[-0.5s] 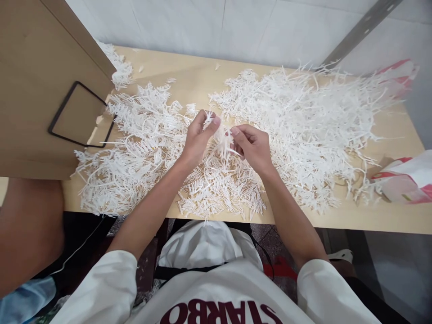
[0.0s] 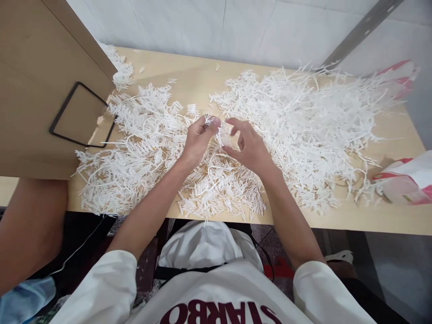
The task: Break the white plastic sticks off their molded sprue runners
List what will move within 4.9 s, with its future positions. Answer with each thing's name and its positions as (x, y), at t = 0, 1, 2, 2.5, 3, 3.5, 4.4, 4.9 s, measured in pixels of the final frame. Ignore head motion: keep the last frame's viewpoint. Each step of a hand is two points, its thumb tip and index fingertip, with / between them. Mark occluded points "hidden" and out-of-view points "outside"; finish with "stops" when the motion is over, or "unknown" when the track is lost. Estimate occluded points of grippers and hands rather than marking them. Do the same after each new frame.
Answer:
white plastic sprue with sticks: (216, 129) (225, 134) (225, 136) (222, 131) (214, 126) (218, 127) (221, 138) (216, 135)
left hand: (220, 118)/(218, 125) (234, 139)/(215, 144) (230, 138)/(217, 145) (232, 132)/(228, 135) (224, 127)/(219, 132) (229, 127)/(226, 130) (228, 123)/(225, 137) (212, 113)/(215, 122)
right hand: (226, 145)/(225, 121) (233, 132)/(235, 139) (234, 133)/(237, 146) (227, 136)/(224, 135) (233, 135)/(235, 145) (227, 136)/(226, 138) (228, 138)/(227, 146) (233, 133)/(224, 133)

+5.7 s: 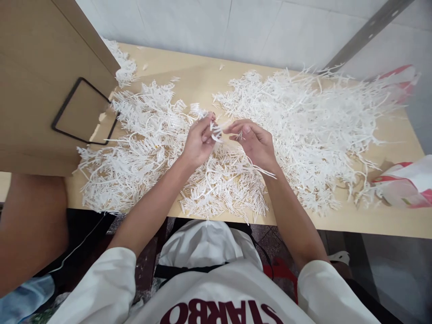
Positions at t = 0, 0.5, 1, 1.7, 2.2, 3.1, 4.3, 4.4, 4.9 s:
white plastic sprue with sticks: (216, 131) (219, 124) (220, 126) (233, 136) (235, 136) (234, 142) (232, 144) (234, 144) (230, 147)
left hand: (208, 107)/(218, 119) (214, 110)/(226, 117) (231, 125)/(222, 129) (232, 135)/(237, 130) (238, 137)/(236, 136) (237, 134)/(235, 136) (236, 144)/(235, 134) (231, 140)/(230, 138) (233, 145)/(235, 121)
right hand: (246, 127)/(233, 131) (234, 134)/(234, 122) (262, 119)/(262, 108) (238, 130)/(239, 126) (240, 133)/(246, 126) (237, 132)/(237, 136) (232, 136)/(236, 144) (233, 135)/(238, 143) (229, 140)/(228, 139)

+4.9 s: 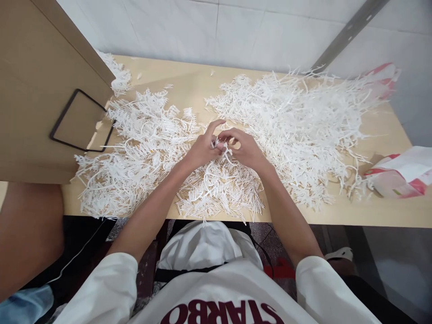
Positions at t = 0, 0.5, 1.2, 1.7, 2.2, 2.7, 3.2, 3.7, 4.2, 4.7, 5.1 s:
white plastic sprue with sticks: (223, 148) (222, 150) (232, 136) (222, 135) (220, 133) (219, 141) (219, 143) (225, 145) (221, 146) (223, 150) (224, 153)
left hand: (226, 146)/(227, 123) (228, 148)/(226, 119) (227, 134)/(223, 132) (221, 132)/(222, 131) (222, 133)/(225, 135) (224, 144)/(225, 145) (226, 147)/(225, 146) (230, 148)/(224, 149) (227, 155)/(222, 153) (226, 151)/(220, 150) (222, 151)/(219, 151)
right hand: (221, 141)/(221, 140) (216, 145)/(216, 141) (237, 122)/(236, 129) (223, 136)/(225, 123) (228, 133)/(226, 127) (227, 139)/(226, 129) (227, 137)/(226, 129) (227, 143)/(225, 135) (228, 150)/(229, 139) (222, 140)/(227, 146) (225, 140)/(228, 156)

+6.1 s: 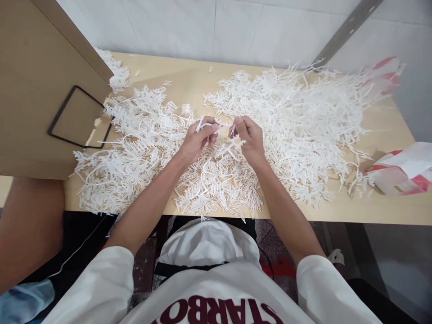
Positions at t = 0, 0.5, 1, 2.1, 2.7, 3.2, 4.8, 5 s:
white plastic sprue with sticks: (215, 127) (193, 105) (262, 117) hidden hidden hidden hidden hidden
white plastic sprue with sticks: hidden hidden hidden hidden (218, 131) (205, 80) (199, 78) (199, 78)
left hand: (220, 125)/(217, 127) (199, 107)/(193, 88) (206, 111)/(187, 80) (214, 122)/(209, 104) (216, 135)/(217, 138) (160, 96)/(165, 103) (211, 124)/(210, 112) (205, 118)/(209, 104)
right hand: (238, 118)/(233, 130) (228, 161)/(217, 139) (250, 116)/(249, 109) (332, 101)/(311, 105) (343, 108)/(324, 100) (376, 95)/(355, 95) (280, 103)/(269, 100) (295, 95)/(291, 85)

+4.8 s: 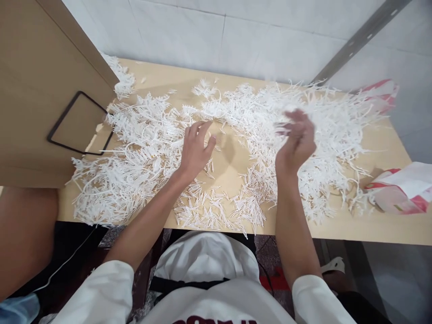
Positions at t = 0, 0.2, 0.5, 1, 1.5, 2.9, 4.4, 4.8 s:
white plastic sprue with sticks: (205, 91) (205, 91) (206, 93) (216, 94) (227, 147) (228, 149) (225, 150) (223, 150)
left hand: (215, 136)/(214, 124) (209, 129)/(214, 116) (212, 115)/(209, 114) (193, 84)/(189, 101) (233, 156)/(233, 127) (233, 151)/(226, 157) (228, 152)/(222, 156) (228, 152)/(222, 156)
right hand: (286, 122)/(274, 116) (300, 115)/(296, 104) (344, 126)/(352, 112) (271, 128)/(265, 116) (223, 146)/(222, 143) (238, 137)/(235, 145) (259, 129)/(246, 135) (226, 144)/(225, 148)

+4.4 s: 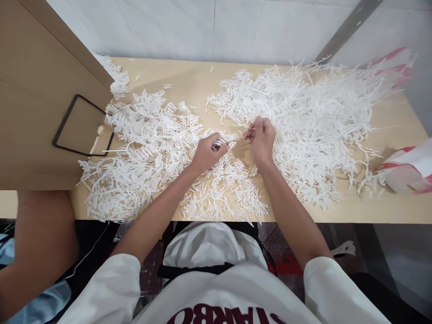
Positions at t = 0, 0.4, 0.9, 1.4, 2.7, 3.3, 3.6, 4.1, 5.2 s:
white plastic sprue with sticks: (225, 142) (223, 141) (228, 142) (227, 140) (226, 136) (213, 130) (224, 137) (226, 142) (217, 129)
left hand: (228, 144)/(222, 148) (228, 143)/(223, 148) (231, 146)/(226, 151) (228, 145)/(225, 148) (228, 140)/(228, 147) (215, 133)/(218, 137) (224, 138)/(223, 147) (223, 141)/(221, 151) (218, 131)/(218, 127)
right hand: (258, 117)/(245, 124) (225, 135)/(225, 140) (244, 122)/(239, 123) (230, 131)/(231, 138) (229, 133)/(225, 127) (231, 133)/(222, 130) (229, 132)/(222, 133) (231, 132)/(230, 142) (237, 128)/(235, 122)

